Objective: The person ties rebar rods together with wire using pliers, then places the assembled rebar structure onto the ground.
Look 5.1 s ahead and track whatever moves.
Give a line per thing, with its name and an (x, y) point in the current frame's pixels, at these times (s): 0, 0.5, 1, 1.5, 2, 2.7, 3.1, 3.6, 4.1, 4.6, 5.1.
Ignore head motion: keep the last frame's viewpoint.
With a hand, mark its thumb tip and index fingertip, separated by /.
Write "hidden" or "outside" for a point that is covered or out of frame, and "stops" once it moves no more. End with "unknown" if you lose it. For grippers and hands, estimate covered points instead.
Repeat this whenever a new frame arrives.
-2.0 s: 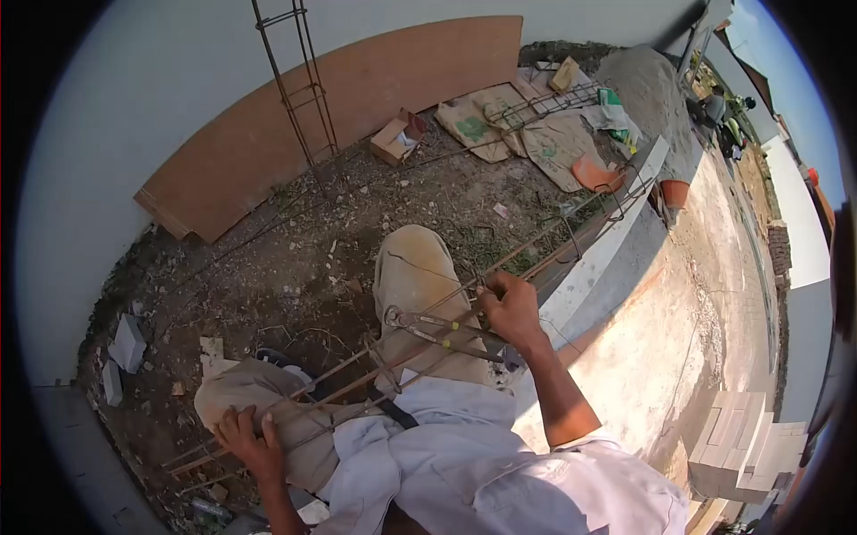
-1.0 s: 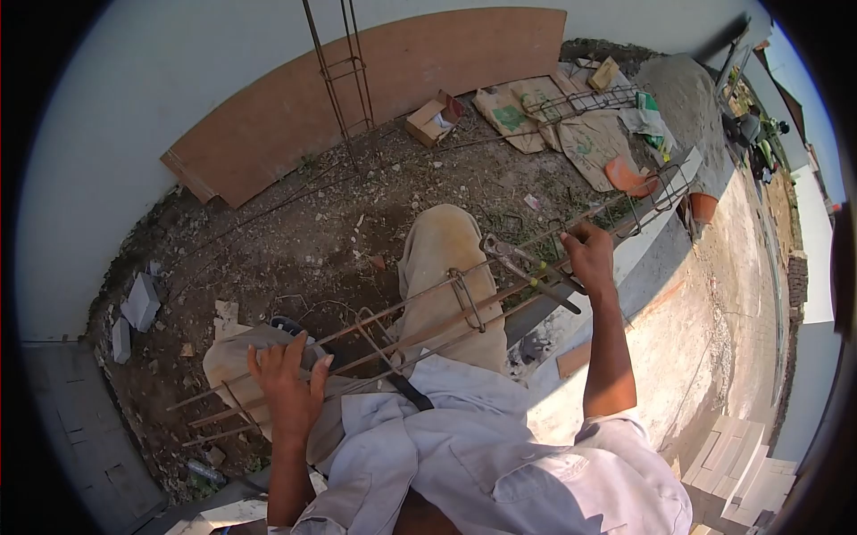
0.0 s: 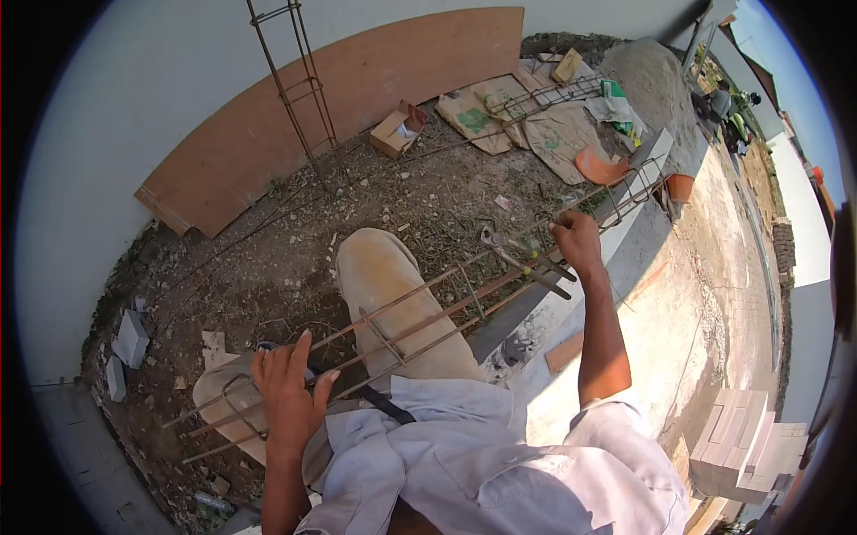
long rusty rebar cage: (449, 297) (441, 297) (409, 310) (406, 320) (364, 339) (343, 355) (367, 337) (394, 322) (420, 310) (379, 326) (389, 325)
thin tie wire: hidden hidden hidden (396, 354) hidden hidden hidden (356, 374) (361, 375) (367, 376) (376, 364)
left hand: (333, 377)/(305, 336) (335, 368)/(317, 327) (324, 371)/(307, 337) (346, 379)/(332, 359) (327, 394)/(312, 375) (257, 392)/(254, 406) (253, 394)/(248, 405) (309, 329)/(299, 318) (316, 350)/(317, 331) (291, 345)/(305, 352) (353, 363)/(349, 356)
right hand: (550, 226)/(556, 227) (540, 227)/(547, 228) (537, 229)/(544, 228) (410, 359)/(417, 353) (397, 365)/(405, 368) (370, 378)/(378, 379) (365, 380)/(373, 378) (367, 379)/(376, 377) (371, 381)/(380, 363) (389, 385)/(386, 380) (400, 370)/(398, 367)

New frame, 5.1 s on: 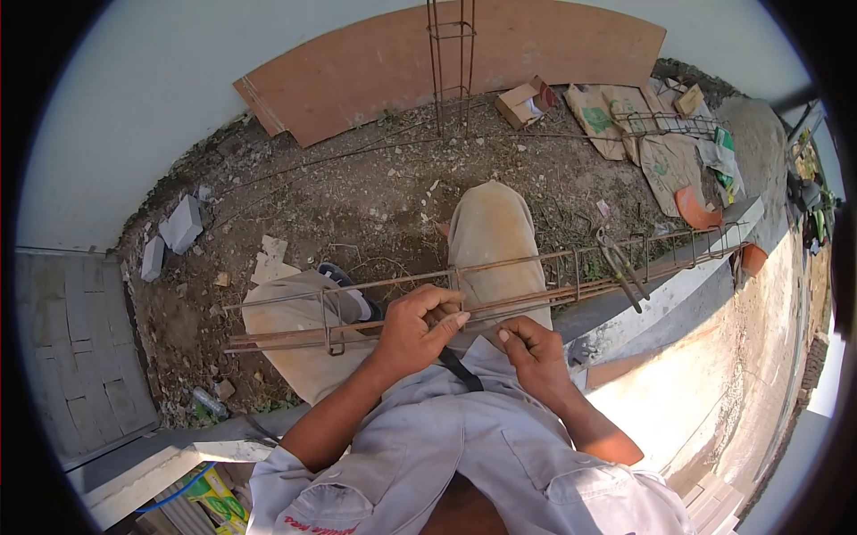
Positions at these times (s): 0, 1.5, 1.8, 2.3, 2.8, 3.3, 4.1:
thin tie wire: (482, 322) (471, 300) (477, 303) (455, 296) (460, 290) (456, 280) (460, 275)
left hand: (463, 315)/(459, 306) (460, 282)/(461, 282) (452, 303)/(448, 297) (433, 272)/(421, 270) (439, 256)/(420, 269) (449, 266)/(437, 278) (458, 268)/(447, 267)
right hand: (501, 336)/(497, 332) (493, 313)/(491, 305) (512, 307)/(511, 304) (484, 319)/(477, 320) (487, 319)/(484, 316) (467, 305)/(471, 300) (462, 304)/(469, 302)

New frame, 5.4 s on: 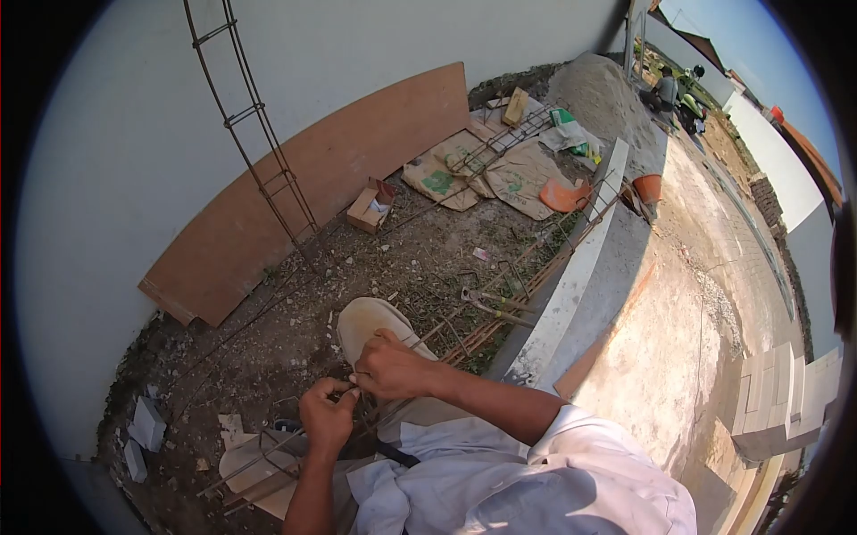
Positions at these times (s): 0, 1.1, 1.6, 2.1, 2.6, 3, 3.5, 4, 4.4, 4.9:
long rusty rebar cage: (435, 348) (422, 362) (391, 380) (386, 387) (388, 382) (394, 381) (398, 400) (397, 381) (390, 387) (388, 394)
long-handled metal pliers: (498, 306) (498, 306) (498, 306) (498, 306) (498, 306) (498, 306) (498, 306) (490, 303) (471, 318) (387, 362)
thin tie wire: (356, 383) (361, 395) (363, 402) (358, 383) (370, 406) (364, 412) (319, 385) (345, 375) (347, 387) (354, 388)
left hand: (353, 392)/(348, 389) (354, 393)/(347, 393) (354, 394)/(347, 392) (351, 395)/(347, 393) (350, 393)/(348, 390) (351, 394)/(349, 390) (356, 390)/(349, 388) (356, 391)/(348, 383) (368, 416)/(350, 385) (369, 421)/(350, 386)
right hand: (365, 383)/(365, 376) (375, 416)/(367, 400) (387, 418)/(384, 409) (375, 375)/(375, 368) (398, 426)/(399, 417) (403, 451)/(400, 440) (308, 389)/(299, 380) (517, 324)/(501, 295) (475, 348)/(473, 336) (421, 346)/(390, 341)

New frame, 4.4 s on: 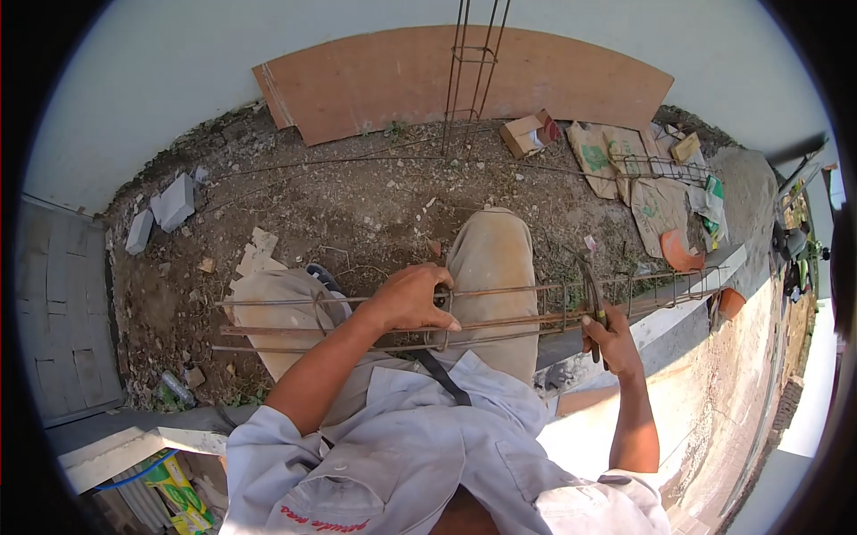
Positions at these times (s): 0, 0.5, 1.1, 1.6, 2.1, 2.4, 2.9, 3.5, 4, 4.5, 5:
long-handled metal pliers: (595, 301) (510, 289) (484, 272) (477, 269) (502, 249) (504, 240) (514, 239) (514, 251) (514, 231) (485, 266) (517, 240)
thin tie wire: (449, 286) (455, 291) (448, 291) (447, 289) (560, 214) (510, 224) (508, 179) (624, 223) (589, 161) (546, 104) hidden
left hand: (453, 328)/(449, 285) (448, 333)/(448, 286) (447, 329)/(445, 289) (444, 333)/(442, 292) (525, 267)/(506, 247) (528, 268)/(520, 257) (522, 274)/(512, 265) (520, 279)/(504, 238) (527, 260)/(507, 225) (530, 271)/(528, 257) (544, 267)/(522, 242)
right hand: (581, 330)/(583, 317) (555, 298)/(529, 272) (515, 255)/(509, 232) (505, 240)/(515, 240) (515, 243)/(511, 238) (534, 250)/(498, 229) (548, 242)/(540, 185) (532, 226)/(535, 219) (539, 221)/(534, 216) (512, 224)/(494, 203) (537, 241)/(544, 233)

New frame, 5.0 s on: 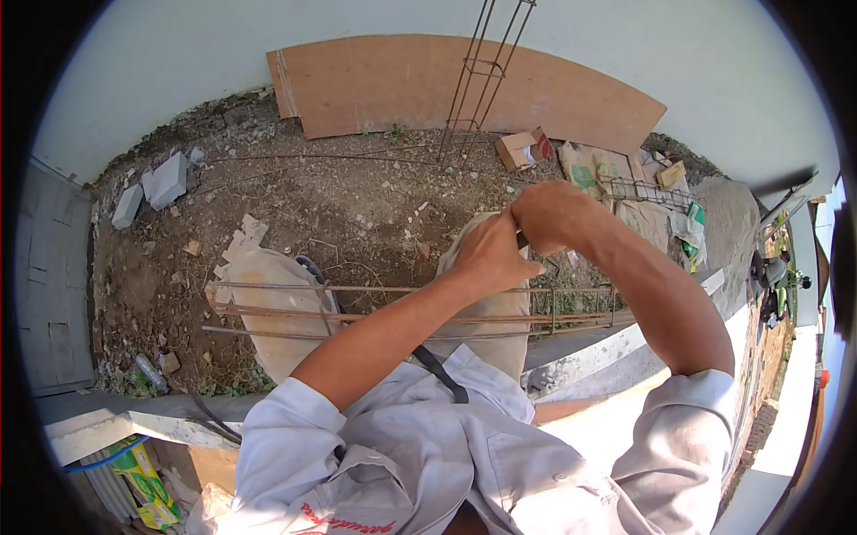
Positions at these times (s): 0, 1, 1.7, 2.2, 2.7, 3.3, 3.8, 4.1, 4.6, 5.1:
long-handled metal pliers: (518, 238) (486, 265) (533, 260) (577, 302) (582, 310) stops
thin tie wire: hidden hidden (503, 247) (513, 241) (507, 298) (464, 329) (464, 335) (484, 322) (482, 344) (469, 372)
left hand: (542, 265)/(522, 241) (522, 261)/(519, 260) (516, 253)/(519, 248) (488, 249)/(496, 244) (482, 300)/(501, 290) (420, 329)/(411, 327) (432, 344)/(420, 345) (443, 343)/(434, 337) (452, 344)/(441, 339) (452, 334)/(435, 340)
right hand: (537, 240)/(543, 233) (529, 232)/(527, 214) (550, 274)/(553, 257) (576, 330)/(592, 318) (515, 323)/(522, 301) (497, 344)/(496, 346) (495, 335)/(499, 328) (542, 317)/(545, 313) (513, 360)/(507, 358) (492, 397)/(488, 398)

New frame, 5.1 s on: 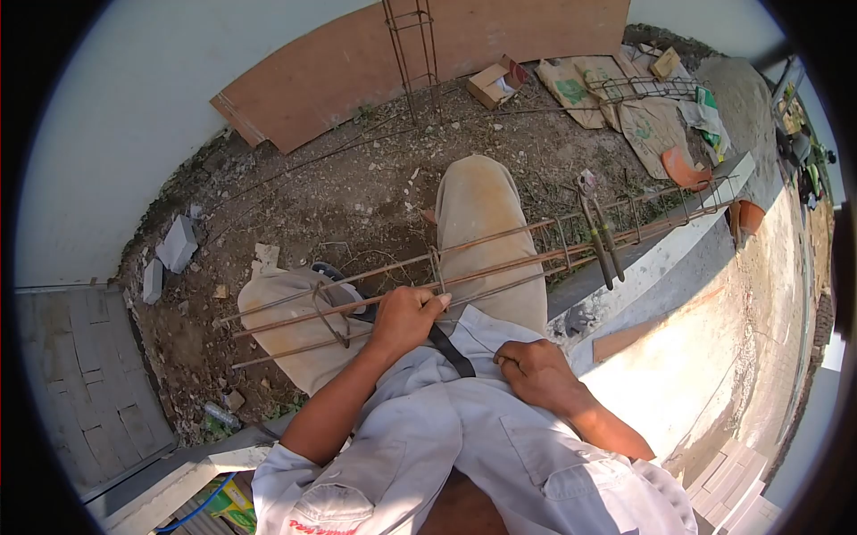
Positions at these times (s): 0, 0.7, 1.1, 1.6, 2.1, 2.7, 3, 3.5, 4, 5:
thin tie wire: (475, 337) (456, 325) (457, 327) (458, 326) (456, 321) (462, 305) (465, 300) (461, 303) (468, 307) (458, 321)
right hand: (504, 361)/(502, 362) (476, 352)/(477, 355) (475, 351)/(475, 353) (471, 349)/(470, 350) (474, 339)/(472, 335) (475, 298)/(483, 291) (488, 320)/(486, 286) (481, 328)/(466, 286) (476, 341)/(480, 314) (467, 343)/(468, 331)

